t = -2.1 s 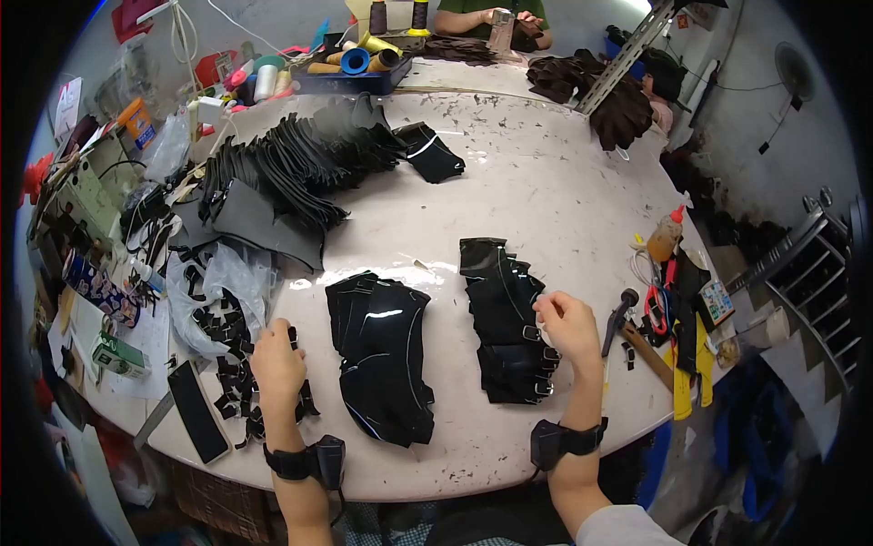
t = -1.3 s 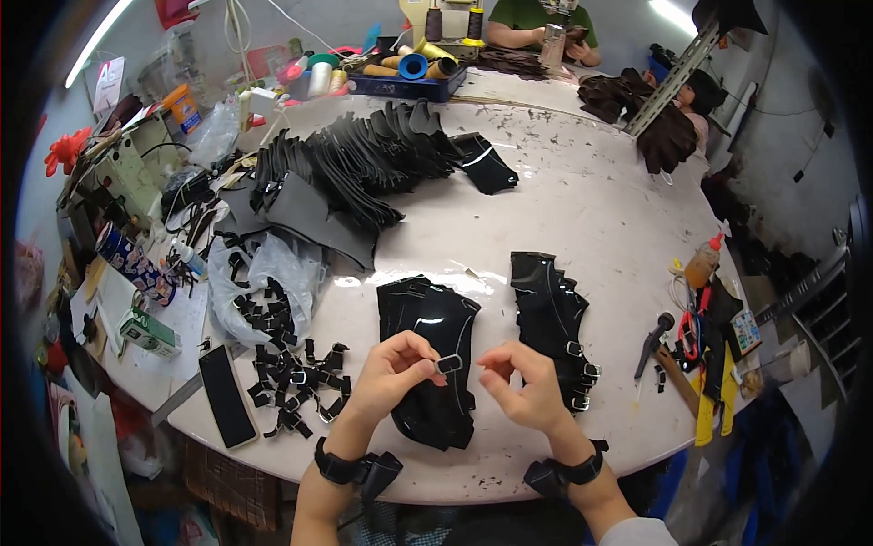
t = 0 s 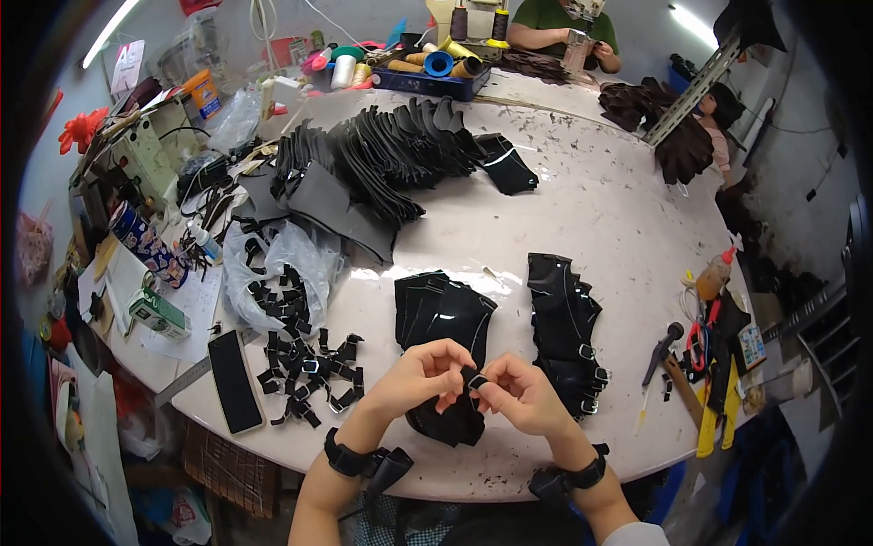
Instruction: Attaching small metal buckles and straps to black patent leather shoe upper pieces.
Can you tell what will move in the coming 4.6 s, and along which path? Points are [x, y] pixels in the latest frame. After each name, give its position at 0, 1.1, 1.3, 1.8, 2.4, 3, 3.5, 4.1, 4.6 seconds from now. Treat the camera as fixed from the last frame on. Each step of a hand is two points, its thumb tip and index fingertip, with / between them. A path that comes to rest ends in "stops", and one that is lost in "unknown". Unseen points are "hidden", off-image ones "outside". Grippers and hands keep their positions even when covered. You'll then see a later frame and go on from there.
black patent leather shoe upper: [450, 332] [454, 351] [432, 316] [437, 334] [441, 331] [447, 314] [529, 281] [450, 340] [455, 330]
metal buckle with black strap: [475, 381] [489, 380] [486, 374] [478, 388] [480, 379] [484, 378] [490, 357] [480, 376] [489, 370]
left hand: [468, 377]/[471, 371] [453, 364]/[432, 355] [423, 326]/[407, 327] [466, 380]/[466, 355] [472, 378]/[469, 348] [470, 381]/[472, 358] [464, 375]/[477, 360] [462, 378]/[470, 355] [435, 347]/[463, 338]
right hand: [485, 387]/[488, 386] [492, 373]/[493, 374] [493, 374]/[494, 374] [490, 384]/[493, 383] [485, 382]/[491, 378] [484, 379]/[488, 361] [493, 363]/[496, 355] [477, 379]/[478, 361] [482, 374]/[492, 356]

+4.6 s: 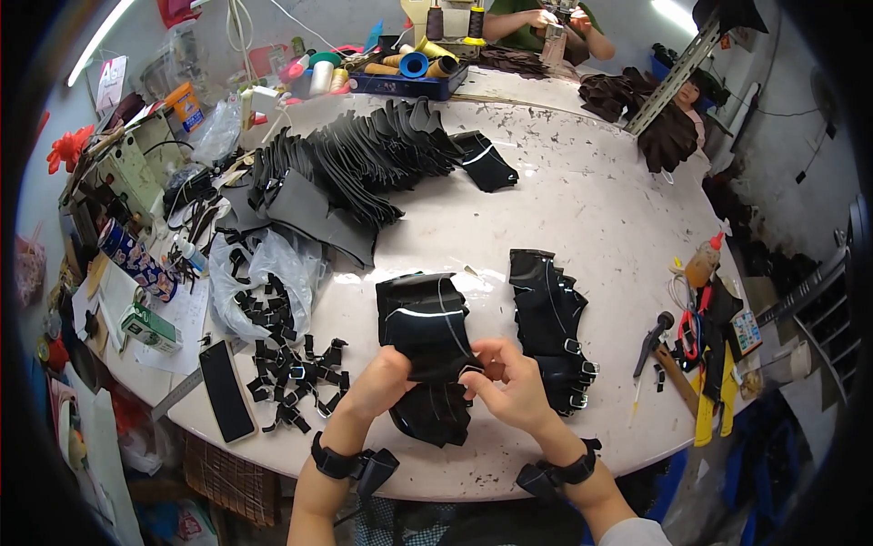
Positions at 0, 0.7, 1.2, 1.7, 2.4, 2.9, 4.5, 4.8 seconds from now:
black patent leather shoe upper: [427, 332] [423, 328] [423, 334] [418, 328] [443, 335] [535, 316] [547, 350] [547, 350]
black patent leather shoe upper: [544, 307] [544, 307] [543, 306] [551, 297] [666, 290] [615, 260] [418, 382] [417, 390]
metal buckle with black strap: [471, 370] [466, 378] [461, 371] [453, 368] [475, 379] hidden hidden hidden
left hand: [414, 349]/[443, 338] [445, 366]/[446, 351] [439, 358]/[438, 343] [434, 356]/[431, 341] [458, 371]/[452, 358] [535, 363]/[515, 330] [425, 435]/[410, 408] [392, 440]/[378, 416]
right hand: [464, 374]/[474, 355] [469, 376]/[477, 373] [545, 330]/[567, 321] [572, 307]/[573, 306] [635, 323]/[624, 338] [625, 318]/[611, 319] [648, 403]/[662, 381] [636, 415]/[651, 393]

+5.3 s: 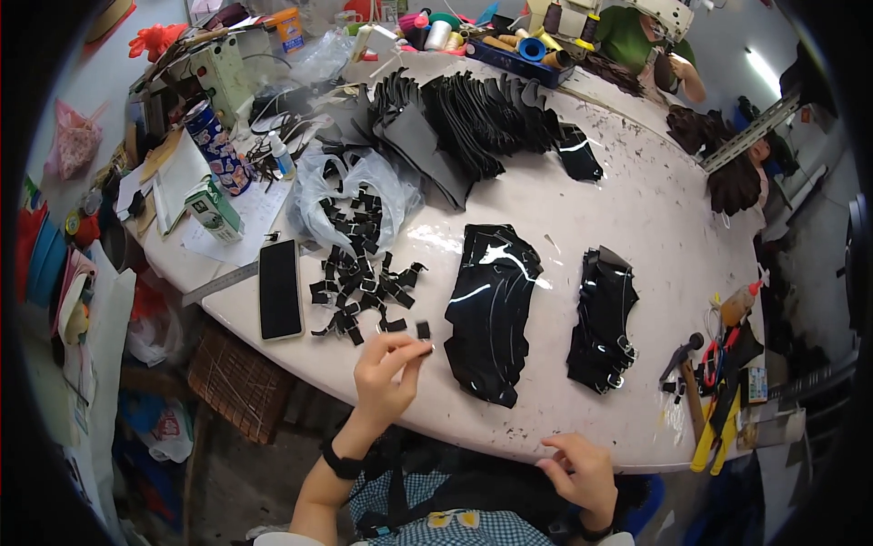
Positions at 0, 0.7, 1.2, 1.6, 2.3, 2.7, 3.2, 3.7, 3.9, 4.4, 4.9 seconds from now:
black patent leather shoe upper: [488, 322] [488, 322] [488, 322] [488, 322] [488, 322] [488, 322] [480, 328] [470, 375] [469, 386] [462, 386] [476, 368]
metal buckle with black strap: [424, 334] [497, 450] [497, 453] [500, 466] [496, 461] [499, 445] [516, 437] [512, 457] [500, 455] [494, 452] [503, 428]
left hand: [418, 354]/[425, 345] [466, 458]/[482, 453] [465, 446]/[475, 433] [486, 467]/[489, 451] [488, 462]/[493, 455] [489, 447]/[492, 426] [450, 369]/[432, 353] [446, 406]/[433, 394] [454, 422]/[448, 398] [484, 453]/[483, 428] [486, 430]/[491, 410]
right hand: [542, 462]/[549, 443] [498, 446]/[480, 451] [492, 454]/[494, 447] [498, 472]/[511, 458] [490, 470]/[503, 455] [493, 453]/[498, 448] [517, 444]/[521, 441] [515, 460]/[516, 459] [498, 455]/[502, 451] [497, 453]/[504, 449] [502, 428]/[508, 417]

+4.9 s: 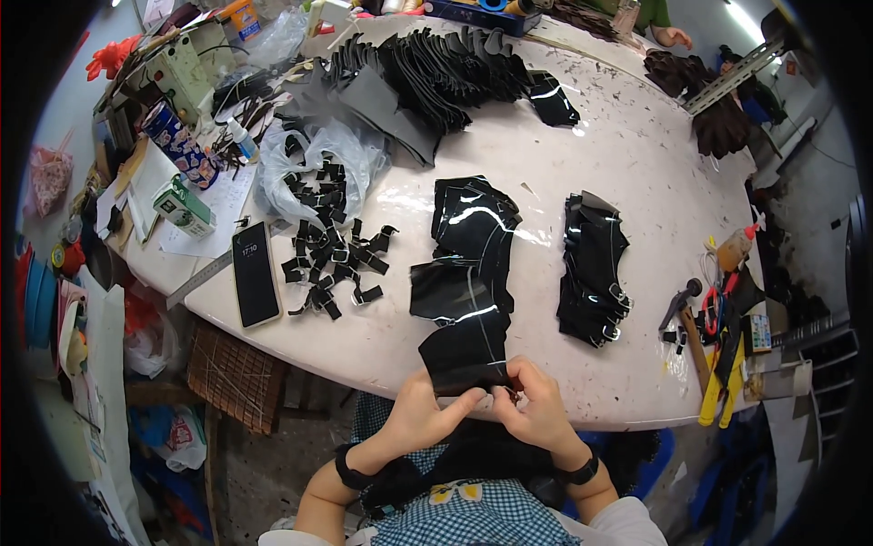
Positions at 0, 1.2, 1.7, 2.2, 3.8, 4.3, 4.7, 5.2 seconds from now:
black patent leather shoe upper: [458, 330] [444, 369] [440, 360] [437, 361] [595, 268] stops
metal buckle with black strap: [494, 393] [494, 406] [490, 399] [492, 401] [631, 314] stops
left hand: [476, 397]/[480, 375] [472, 411]/[483, 383] [470, 396]/[468, 387] [472, 405]/[472, 391] [371, 316]/[360, 296] [373, 319]/[360, 310] [378, 321]/[361, 314] [377, 321]/[368, 315]

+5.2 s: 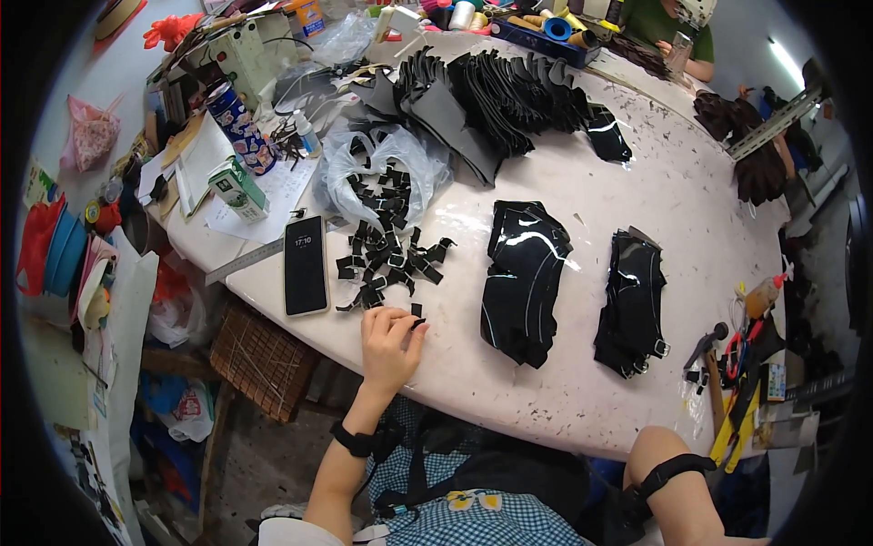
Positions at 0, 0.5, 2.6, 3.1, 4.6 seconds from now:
black patent leather shoe upper: [522, 288] [522, 288] [522, 288] [526, 283] [493, 340]
metal buckle with black strap: [416, 315] [416, 317] [527, 418] [562, 417] [543, 407]
left hand: [422, 327]/[415, 321] [422, 329]/[414, 324] [513, 421]/[511, 408] [506, 327]/[483, 297] [495, 382]/[500, 371]

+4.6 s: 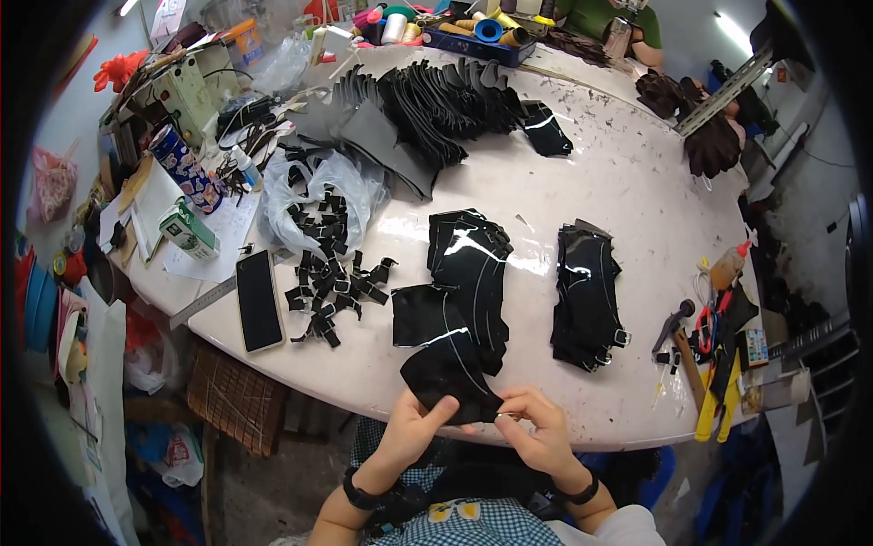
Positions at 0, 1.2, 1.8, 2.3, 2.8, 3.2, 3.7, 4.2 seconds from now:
black patent leather shoe upper: [442, 355] [468, 356] [551, 387] [462, 374] [485, 358] [463, 352] [464, 352] [496, 338]
metal buckle with black strap: [501, 415] [494, 417] [499, 407] [495, 424] [511, 414] [499, 411] [504, 414] [558, 371]
left hand: [452, 395]/[456, 383] [484, 423]/[485, 404] [480, 412]/[494, 403] [485, 422]/[487, 405] [476, 424]/[494, 400] [484, 403]/[486, 399] [484, 401]/[486, 395] [467, 441]/[467, 402]
right hand: [501, 422]/[502, 415] [499, 414]/[507, 403] [504, 420]/[507, 403] [502, 421]/[502, 404] [505, 417]/[516, 403] [502, 412]/[516, 399] [512, 412]/[525, 409] [564, 365]/[567, 352]

